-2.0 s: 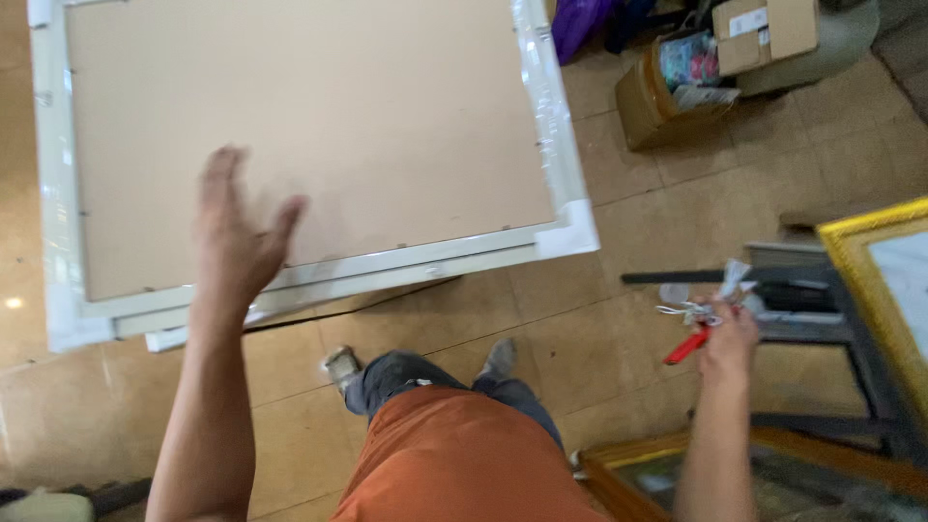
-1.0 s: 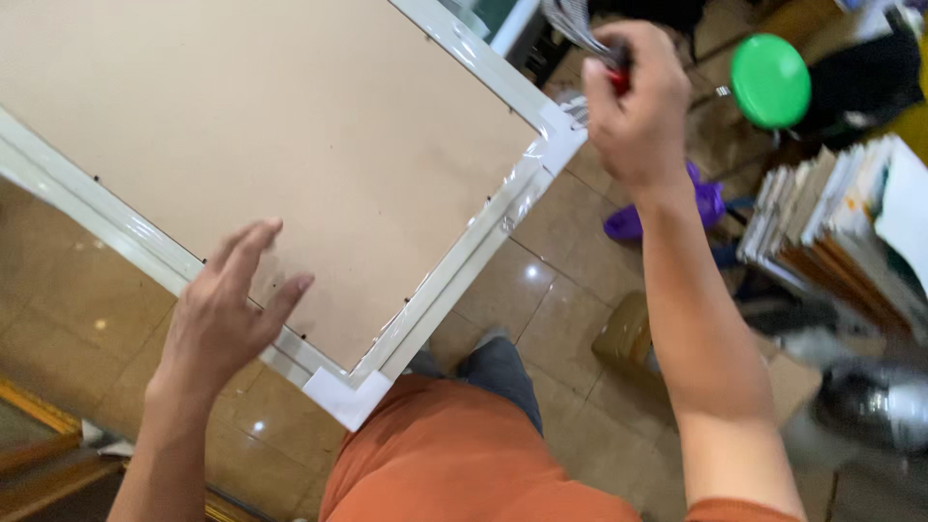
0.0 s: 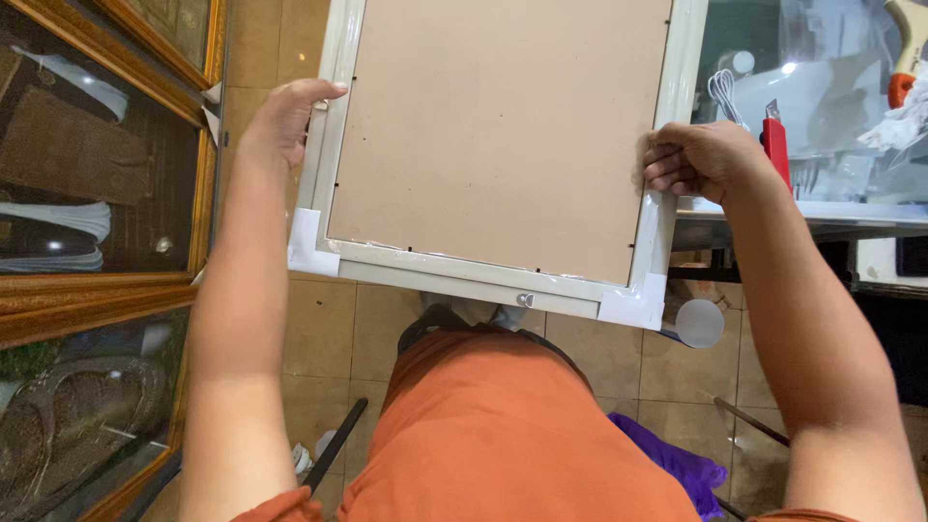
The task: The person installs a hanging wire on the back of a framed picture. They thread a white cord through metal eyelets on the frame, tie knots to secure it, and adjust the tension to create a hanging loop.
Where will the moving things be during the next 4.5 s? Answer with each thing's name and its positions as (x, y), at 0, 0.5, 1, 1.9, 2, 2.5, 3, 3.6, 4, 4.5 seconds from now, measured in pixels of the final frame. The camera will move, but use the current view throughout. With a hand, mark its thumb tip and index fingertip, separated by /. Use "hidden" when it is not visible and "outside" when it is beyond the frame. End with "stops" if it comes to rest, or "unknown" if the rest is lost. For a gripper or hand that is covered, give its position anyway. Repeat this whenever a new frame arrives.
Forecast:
left hand: (334, 91)/(338, 92) (372, 82)/(377, 90) (368, 86)/(376, 95) (351, 201)/(346, 179) (345, 196)/(350, 181) (348, 197)/(352, 180) (413, 271)/(331, 170) (416, 266)/(346, 178) (418, 264)/(346, 181) (401, 201)/(328, 116)
right hand: (658, 137)/(658, 153) (668, 150)/(669, 163) (673, 149)/(673, 165) (664, 258)/(661, 261) (661, 258)/(658, 262) (662, 259)/(662, 265) (577, 284)/(653, 233) (559, 284)/(645, 230) (557, 288)/(647, 230) (600, 243)/(669, 191)

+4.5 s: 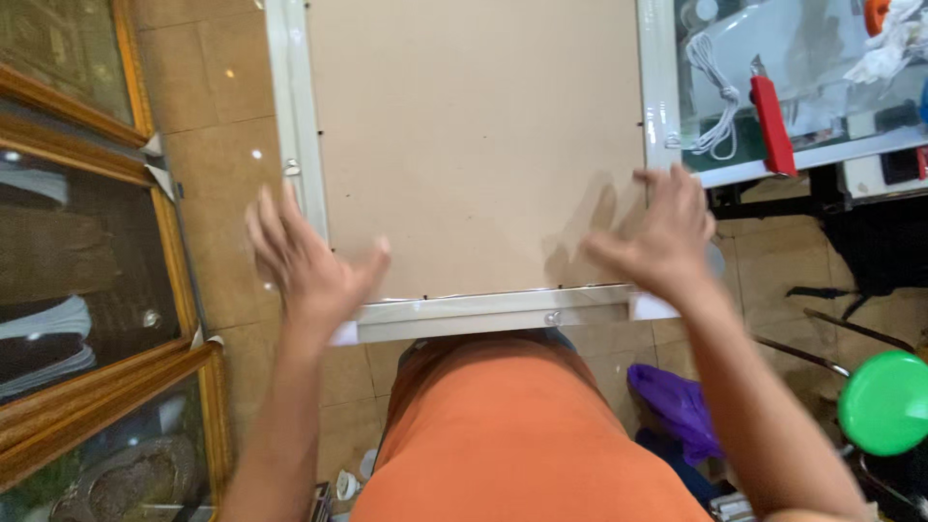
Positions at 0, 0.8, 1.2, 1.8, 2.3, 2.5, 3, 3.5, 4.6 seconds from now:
left hand: (381, 245)/(282, 176) (313, 5)/(319, 20) (316, 9)/(318, 27) (321, 6)/(315, 31) outside outside outside outside outside
right hand: (589, 237)/(645, 173) outside (638, 2)/(652, 11) (639, 9)/(667, 0) outside outside outside outside outside

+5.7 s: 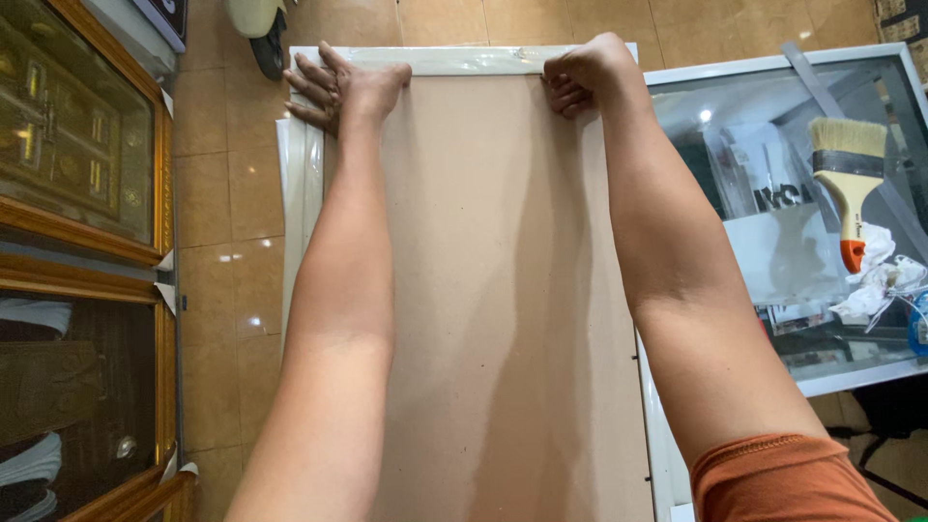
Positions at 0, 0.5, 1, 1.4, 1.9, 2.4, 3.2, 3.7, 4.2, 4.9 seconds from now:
white cord: (690, 293) (690, 293) (690, 293) (700, 412) outside outside (761, 513) (729, 492) (748, 515) (709, 476)
left hand: (404, 87)/(314, 41) (353, 75)/(273, 67) unknown
right hand: (549, 79)/(577, 69) (610, 91)/(612, 102) (764, 367)/(773, 355) (734, 434)/(740, 419) outside outside outside outside outside outside

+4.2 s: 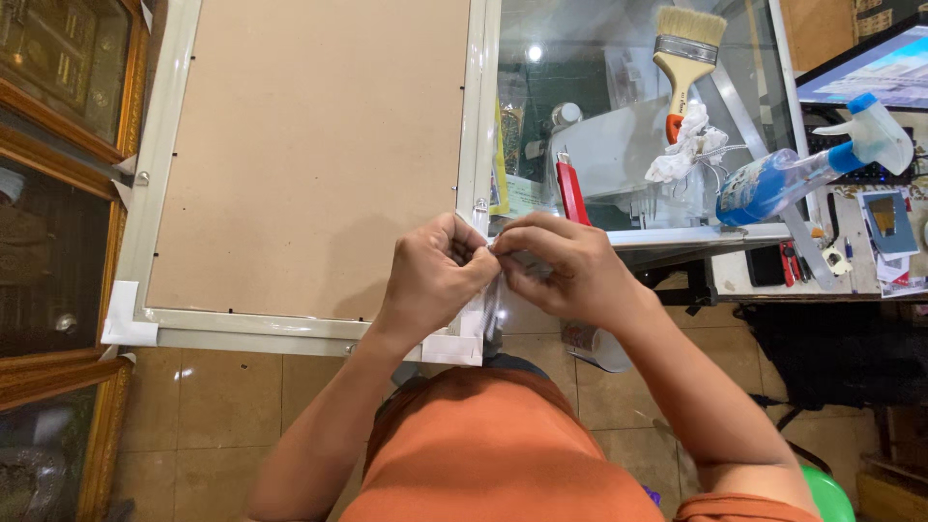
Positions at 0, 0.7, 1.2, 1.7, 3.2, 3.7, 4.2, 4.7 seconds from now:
white cord: (493, 261) (480, 251) (472, 258) (456, 274) (346, 342) (399, 305) (414, 265) (506, 239)
left hand: (488, 251)/(480, 253) (460, 245)/(457, 243) (461, 259)/(462, 249) (428, 264)/(423, 249) (3, 300)/(22, 295) (327, 209)/(327, 213) (387, 192)/(394, 207) (480, 223)/(485, 217)
right hand: (504, 265)/(498, 245) (520, 242)/(521, 236) (489, 269)/(480, 247) (477, 251)/(474, 237) (785, 206)/(781, 164) (438, 201)/(442, 196) (431, 188)/(416, 216) (523, 193)/(508, 176)

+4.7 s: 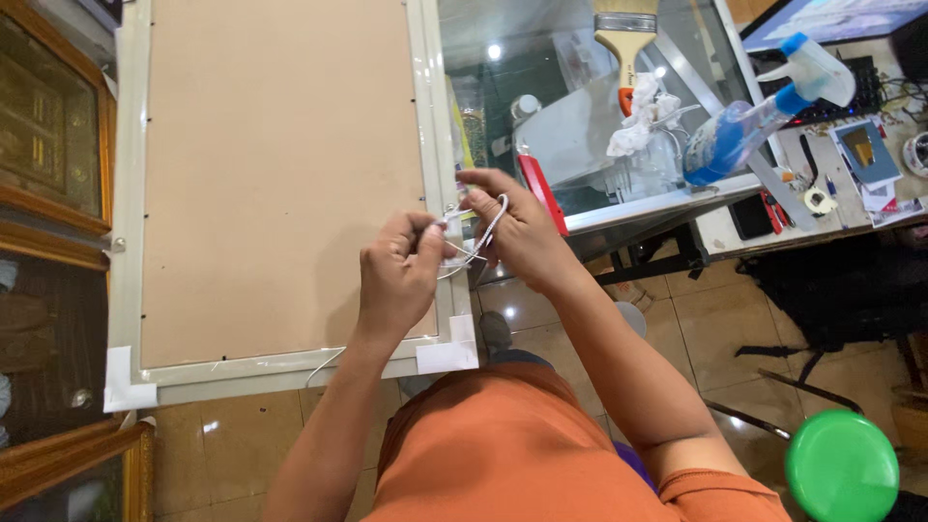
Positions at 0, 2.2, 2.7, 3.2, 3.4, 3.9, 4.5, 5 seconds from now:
white cord: (467, 239) (720, 233) (601, 236) (415, 295) (293, 334) (367, 272) (386, 291) (397, 270)
left hand: (437, 229)/(442, 222) (480, 270)/(477, 291) (248, 211)/(253, 219) unknown
right hand: (473, 192)/(458, 179) outside unknown

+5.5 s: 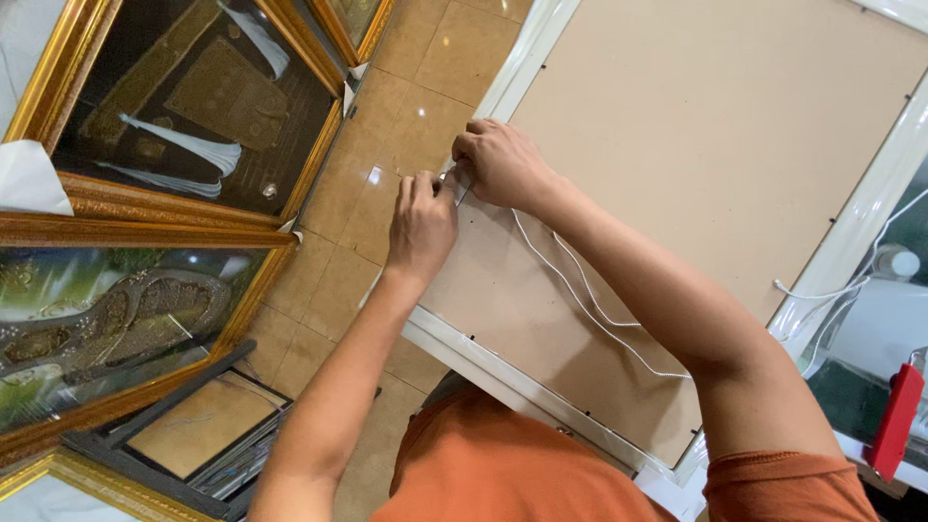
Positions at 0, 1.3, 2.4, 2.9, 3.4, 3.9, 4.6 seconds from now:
white cord: (616, 328) (606, 320) (672, 286) (671, 292) (669, 291) (679, 294) (670, 301)
left hand: (446, 197)/(453, 176) (442, 180)/(442, 173) (451, 246)/(446, 238) (469, 247)/(466, 237) (470, 239)/(475, 218) (459, 218)/(432, 157) (474, 213)/(467, 171)
right hand: (466, 165)/(463, 158) (462, 172)/(451, 167) (489, 203)/(494, 199) (483, 215)/(488, 217) (484, 211)/(478, 218) (495, 209)/(484, 209) (490, 219)/(493, 209)

